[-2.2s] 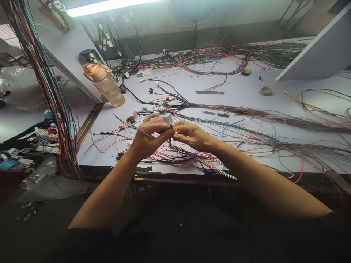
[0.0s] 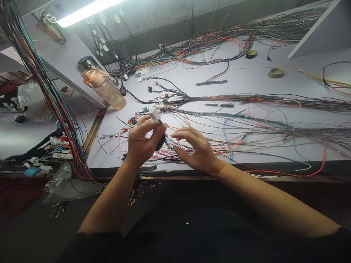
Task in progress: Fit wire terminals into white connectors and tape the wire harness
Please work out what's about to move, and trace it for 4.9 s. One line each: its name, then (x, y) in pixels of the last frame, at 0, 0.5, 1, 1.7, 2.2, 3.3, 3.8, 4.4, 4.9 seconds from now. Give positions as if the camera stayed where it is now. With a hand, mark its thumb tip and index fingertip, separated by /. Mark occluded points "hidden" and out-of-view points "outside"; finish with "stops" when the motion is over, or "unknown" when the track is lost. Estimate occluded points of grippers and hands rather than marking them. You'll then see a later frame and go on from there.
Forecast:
black tape roll: (160, 142) (172, 151) (176, 146) (175, 137) (165, 145) (179, 138) (179, 136) (166, 139) (161, 150)
wire harness branch with white connector: (161, 124) (159, 127) (156, 134) (161, 134) (161, 128) (157, 140) (164, 134) (157, 127) (149, 137)
left hand: (187, 131)/(187, 135) (182, 128)/(184, 134) (187, 139)/(187, 139) (192, 140)/(195, 143) (189, 135)/(190, 139) (189, 144)/(191, 144) (195, 141)/(196, 143) (186, 132)/(186, 134) (173, 138)/(173, 141)
right hand: (196, 151)/(190, 142) (193, 148)/(192, 145) (195, 144)/(195, 140) (191, 144)/(189, 148) (194, 153)/(189, 145) (199, 141)/(200, 137) (201, 147)/(200, 147) (198, 148)/(200, 150) (221, 158)/(218, 141)

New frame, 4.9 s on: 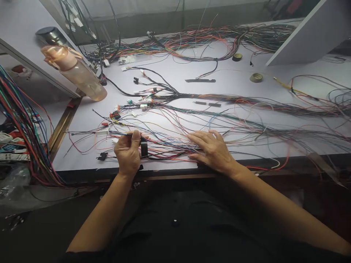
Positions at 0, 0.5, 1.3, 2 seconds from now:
wire harness branch with white connector: (129, 134) (133, 140) (137, 138) (137, 138)
right hand: (210, 157)/(207, 140) (229, 167)/(231, 159) (219, 184)/(221, 157) (234, 165)/(231, 163)

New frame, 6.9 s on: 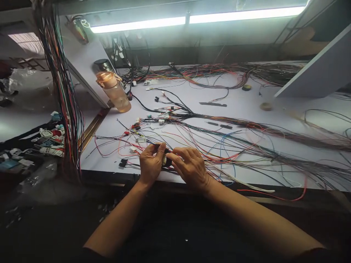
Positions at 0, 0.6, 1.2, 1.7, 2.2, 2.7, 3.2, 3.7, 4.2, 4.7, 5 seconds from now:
black tape roll: (166, 160) (182, 162) (184, 154) (183, 148) (177, 159) (181, 163) (189, 154) (180, 144) (178, 139) stops
wire harness branch with white connector: (155, 145) (158, 152) (160, 153) (167, 144) (172, 146) (171, 144) (167, 145) (161, 143) (161, 140) stops
left hand: (185, 149)/(185, 152) (186, 154)/(188, 152) (190, 157)/(192, 159) (197, 150)/(200, 151) (196, 151)/(195, 153) (196, 150)/(194, 154) (196, 155)/(194, 155) (189, 149)/(186, 154) (187, 145)/(184, 150) stops
right hand: (193, 164)/(186, 159) (200, 160)/(200, 157) (203, 154)/(202, 149) (207, 158)/(207, 150) (206, 160)/(206, 161) (204, 163)/(200, 162) (206, 156)/(210, 155) (213, 187)/(210, 176) (226, 174)/(226, 170) (226, 177)/(227, 179) (232, 170)/(234, 168)

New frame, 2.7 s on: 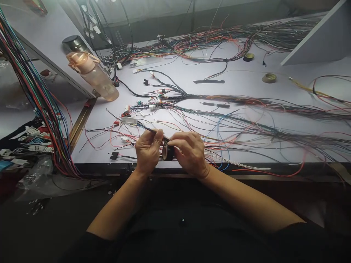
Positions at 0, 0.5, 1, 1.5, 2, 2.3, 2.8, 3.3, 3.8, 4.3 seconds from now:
black tape roll: (168, 152) (178, 141) (168, 131) (166, 126) (166, 127) (167, 127) stops
wire harness branch with white connector: (155, 132) (153, 134) (147, 133) (145, 128) (147, 129) (148, 129) (149, 130) stops
thin blue wire: (218, 125) (218, 125) (218, 125) (218, 125) (218, 125) (218, 125) (218, 125) (226, 139) (216, 134) (215, 130)
left hand: (184, 136)/(184, 140) (185, 142)/(185, 141) (178, 136)/(176, 141) (175, 132)/(174, 138) (176, 132)/(175, 137) stops
right hand: (194, 149)/(189, 149) (196, 142)/(202, 140) (206, 172)/(202, 162) (219, 158)/(219, 154) (219, 162)/(220, 163) (226, 153)/(229, 152) (232, 155)/(224, 152) (259, 147)/(251, 144) (251, 154)/(239, 148) (240, 128)/(232, 133)

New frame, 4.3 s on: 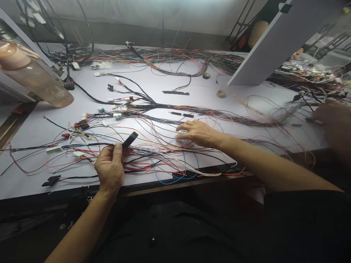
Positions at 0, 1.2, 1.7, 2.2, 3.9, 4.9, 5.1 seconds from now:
black tape roll: (130, 140) (129, 143) (129, 145) (129, 146) (130, 143) (127, 149) (126, 147)
wire harness branch with white connector: (103, 144) (100, 147) (97, 148) (96, 149) (102, 146) (93, 147) (94, 147)
thin blue wire: (184, 141) (196, 115) (192, 120) (204, 119) (177, 109) (166, 100) (166, 100)
right hand: (206, 139)/(199, 143) (217, 101)/(216, 110) (219, 119)/(214, 118) (232, 94)/(232, 99) (202, 110)/(211, 119) (181, 159)/(180, 155) (186, 159)/(187, 159)

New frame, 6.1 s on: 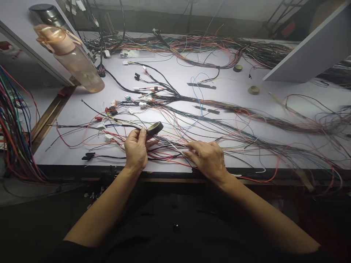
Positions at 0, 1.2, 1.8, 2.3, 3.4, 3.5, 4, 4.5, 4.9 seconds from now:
black tape roll: (155, 129) (152, 138) (151, 141) (153, 147) (155, 153) (153, 154) (153, 158) (156, 163) (149, 163)
wire harness branch with white connector: (131, 126) (126, 135) (124, 136) (125, 137) (131, 139) (129, 139) (126, 141) (130, 145) (128, 151)
left hand: (165, 130)/(165, 136) (162, 141)/(162, 142) (160, 143)/(161, 143) (161, 145)/(163, 145) (166, 146)/(169, 145) (166, 146)/(170, 144) (167, 148)/(171, 144) (170, 155)/(172, 152) (169, 159)/(171, 155)
right hand: (205, 154)/(208, 151) (200, 155)/(195, 151) (200, 134)/(202, 133) (189, 140)/(192, 142) (183, 142)/(184, 145) (182, 145)/(183, 148) (177, 138)/(178, 136) (182, 120)/(180, 116) (192, 148)/(194, 148)

